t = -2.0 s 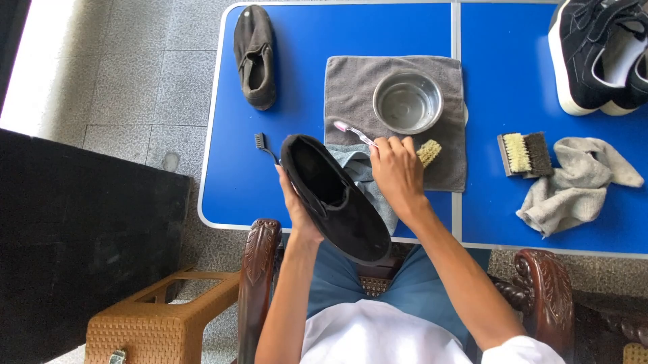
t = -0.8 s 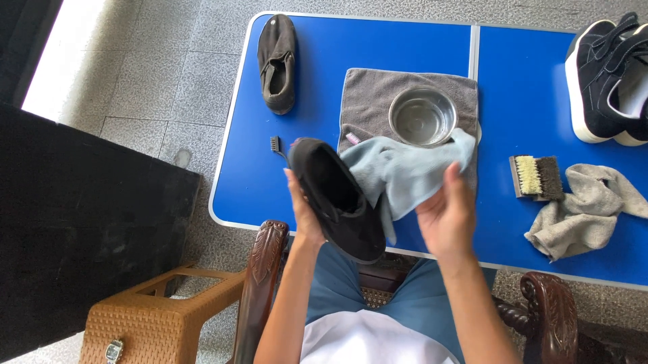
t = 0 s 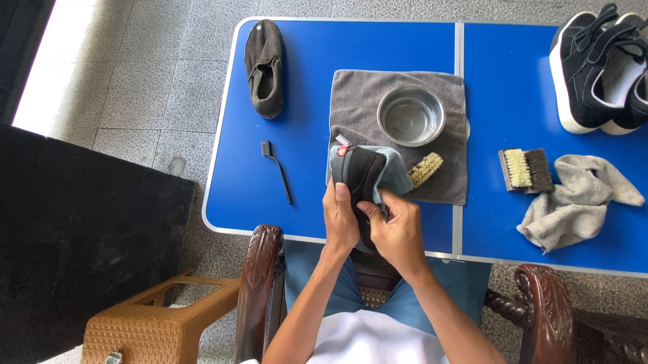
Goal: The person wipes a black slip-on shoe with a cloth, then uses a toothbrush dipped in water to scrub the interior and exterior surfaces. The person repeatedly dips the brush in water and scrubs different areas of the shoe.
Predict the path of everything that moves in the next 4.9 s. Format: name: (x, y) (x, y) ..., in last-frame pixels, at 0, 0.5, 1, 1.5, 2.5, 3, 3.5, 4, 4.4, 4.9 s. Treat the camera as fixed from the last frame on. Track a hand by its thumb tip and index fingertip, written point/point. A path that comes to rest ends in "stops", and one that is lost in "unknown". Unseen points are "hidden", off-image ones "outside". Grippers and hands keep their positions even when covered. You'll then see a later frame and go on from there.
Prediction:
black slip-on shoe: (358, 190) (351, 183) (361, 183) (365, 193) (373, 210) (377, 213) (381, 220) (383, 226) (372, 223) (375, 233)
light blue cloth: (391, 174) (387, 177) (398, 180) (388, 170) (399, 218) (402, 220) (407, 225) (409, 228) (443, 191) (417, 205)
left hand: (338, 181)/(359, 170) (326, 182)/(348, 182) (346, 186)/(366, 177) (354, 202)/(355, 163) (348, 201)/(373, 184) (355, 198)/(377, 192) (358, 202)/(377, 199) (369, 201)/(383, 205) (344, 193)/(362, 187) (347, 192)/(369, 185)
right hand: (361, 204)/(365, 212) (350, 208)/(362, 208) (377, 183)/(369, 206) (381, 183)/(373, 176) (389, 210)/(397, 203) (395, 206)/(400, 210) (400, 198)/(405, 199) (409, 199)/(408, 187) (430, 185)/(444, 163) (402, 220)/(401, 222)

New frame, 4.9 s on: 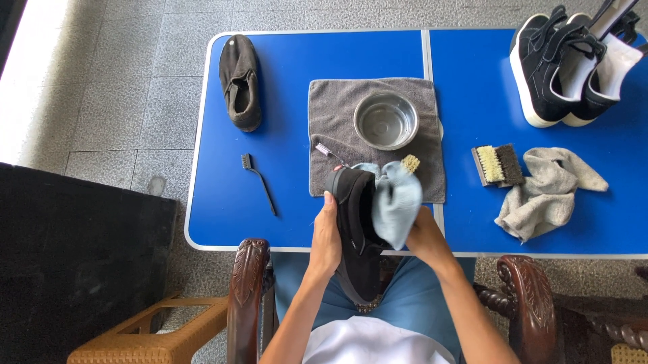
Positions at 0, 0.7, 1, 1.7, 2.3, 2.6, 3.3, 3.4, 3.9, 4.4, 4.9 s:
black slip-on shoe: (356, 233) (356, 255) (351, 268) (324, 196) (319, 192) (331, 194) (335, 195) (336, 195) (326, 199) (340, 202) (323, 177)
light blue cloth: (395, 202) (390, 200) (378, 195) (389, 208) (382, 211) (383, 209) (379, 235) (379, 237) (373, 235) (415, 202) (358, 207)
left hand: (326, 195)/(348, 187) (347, 209)/(355, 194) (352, 190)/(359, 197) (308, 201)/(330, 170) (292, 185)/(314, 159) (309, 206)/(325, 191) (306, 193)/(322, 166) (308, 191)/(321, 166) (294, 191)/(319, 171) (316, 197)/(345, 176) (317, 215)/(330, 209)
right hand: (381, 218)/(381, 220) (381, 213)/(374, 190) (382, 211)/(364, 190) (375, 223)/(388, 225) (386, 209)/(402, 192) (363, 224)/(369, 231) (372, 217)/(382, 234) (373, 219)/(381, 234) (366, 235)/(367, 233) (415, 243)/(400, 238) (351, 234)/(339, 207)

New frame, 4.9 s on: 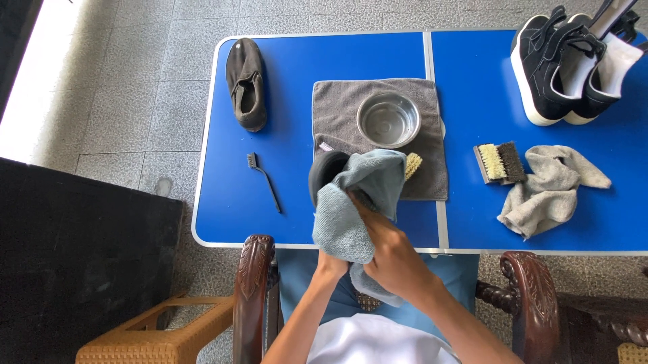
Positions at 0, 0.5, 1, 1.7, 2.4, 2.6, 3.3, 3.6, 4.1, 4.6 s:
black slip-on shoe: (326, 177) (348, 218) (329, 176) (311, 196) (289, 198) (286, 195) (302, 172) (287, 186) (298, 190) (303, 196)
light blue cloth: (359, 205) (406, 202) (356, 211) (347, 232) (352, 225) (368, 237) (355, 217) (346, 220) (397, 216) (387, 243)
left hand: (320, 215)/(333, 209) (312, 205)/(342, 179) (320, 198)/(349, 185) (286, 190)/(326, 172) (252, 189)/(302, 158) (242, 197)/(299, 163) (269, 173)/(297, 156) (251, 178)/(277, 160) (252, 173)/(285, 156) (255, 182)/(297, 159)
right hand: (353, 232)/(341, 205) (418, 212)/(417, 197) (357, 232)/(335, 218) (365, 218)/(338, 215) (375, 234)/(359, 237) (376, 243)/(367, 249) (341, 230)/(339, 200) (371, 249)/(341, 248) (406, 229)/(402, 217) (410, 233)/(399, 214)

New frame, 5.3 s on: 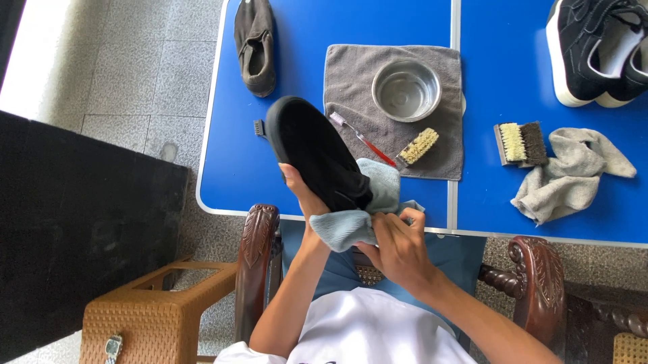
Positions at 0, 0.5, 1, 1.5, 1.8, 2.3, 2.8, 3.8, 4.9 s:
black slip-on shoe: (319, 162) (315, 165) (318, 176) (325, 184) (335, 185) (332, 179) (362, 194) (330, 214) (347, 150)
light blue cloth: (362, 207) (367, 191) (373, 190) (376, 198) (385, 188) (442, 189) (380, 244) (421, 98) (291, 116)
left hand: (275, 135)/(306, 133) (290, 176)/(317, 144) (309, 190)/(319, 155) (300, 196)/(307, 161) (291, 190)/(304, 151) (283, 144)/(337, 140) (344, 158)/(374, 170) (296, 177)/(349, 177) (310, 112)/(348, 117)
right hand: (353, 242)/(370, 224) (359, 214)/(371, 233) (369, 192)/(371, 226) (352, 201)/(345, 197) (359, 198)/(353, 194) (475, 188)/(468, 176) (382, 267)/(373, 244) (417, 97)/(448, 73) (377, 159)/(376, 150)

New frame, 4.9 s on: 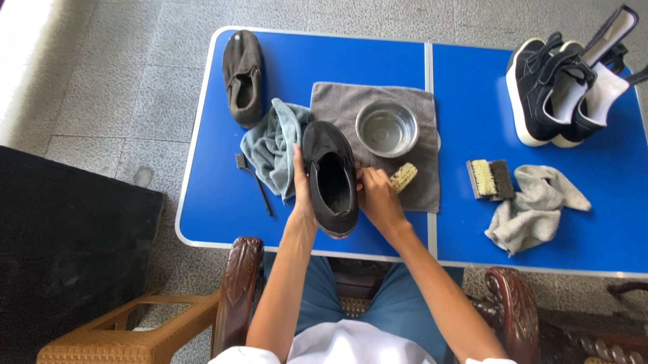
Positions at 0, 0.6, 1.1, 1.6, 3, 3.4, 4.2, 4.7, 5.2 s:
black slip-on shoe: (330, 179) (328, 184) (329, 188) (332, 191) (339, 194) (339, 188) (347, 187) stops
red-handled toothbrush: hidden (389, 143) (402, 135) (407, 134) (420, 149) (422, 158) (423, 159) (421, 160) (427, 156)
left hand: (296, 145)/(330, 148) (300, 149)/(328, 160) (306, 152)/(335, 158) (307, 157)/(336, 159) (317, 160)/(344, 168) (317, 161)/(342, 165) (334, 196)/(342, 169) (354, 177)/(357, 177) (359, 179)/(360, 170)
right hand: (358, 187)/(356, 178) (407, 165)/(405, 160) (415, 143)/(411, 141) (419, 144)/(416, 143) (434, 157)/(433, 154) (432, 164)/(431, 161) (434, 165)/(431, 161) (431, 167)/(429, 162) (439, 164)/(436, 160)

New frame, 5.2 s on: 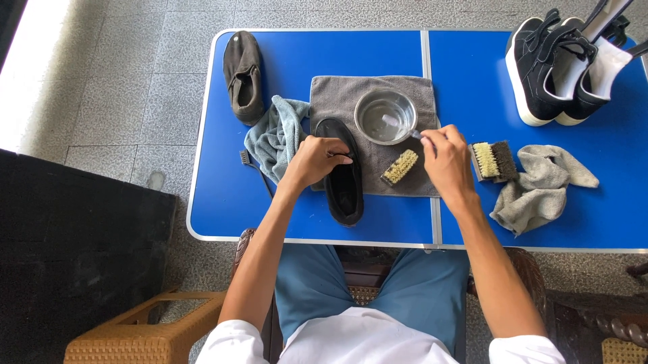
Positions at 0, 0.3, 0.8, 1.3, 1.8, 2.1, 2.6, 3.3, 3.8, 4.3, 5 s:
black slip-on shoe: (341, 171) (340, 169) (342, 171) (343, 170) (342, 164) (339, 161) (328, 179) (332, 189) (327, 183) (335, 192) (349, 205)
red-handled toothbrush: (414, 132) (403, 146) (355, 171) (356, 180) hidden hidden hidden hidden hidden hidden (356, 208)
left hand: (351, 159)/(351, 150) (339, 161)/(343, 154) (348, 161)/(342, 157) (347, 161)/(343, 156) (351, 165)/(352, 160) (313, 122)/(306, 120) (291, 164)/(339, 145) (296, 173)/(339, 158) (294, 174)/(334, 154) (300, 177)/(340, 161) (316, 175)/(360, 166)
right hand: (427, 140)/(424, 137) (419, 155)/(416, 150) (369, 188)/(360, 180) (371, 195)/(364, 191) (356, 186)/(349, 180) (350, 176)/(346, 171) (347, 194)/(345, 199) (345, 208)/(354, 228) (350, 194)/(347, 206) (350, 215)/(353, 236) (355, 212)/(347, 210)

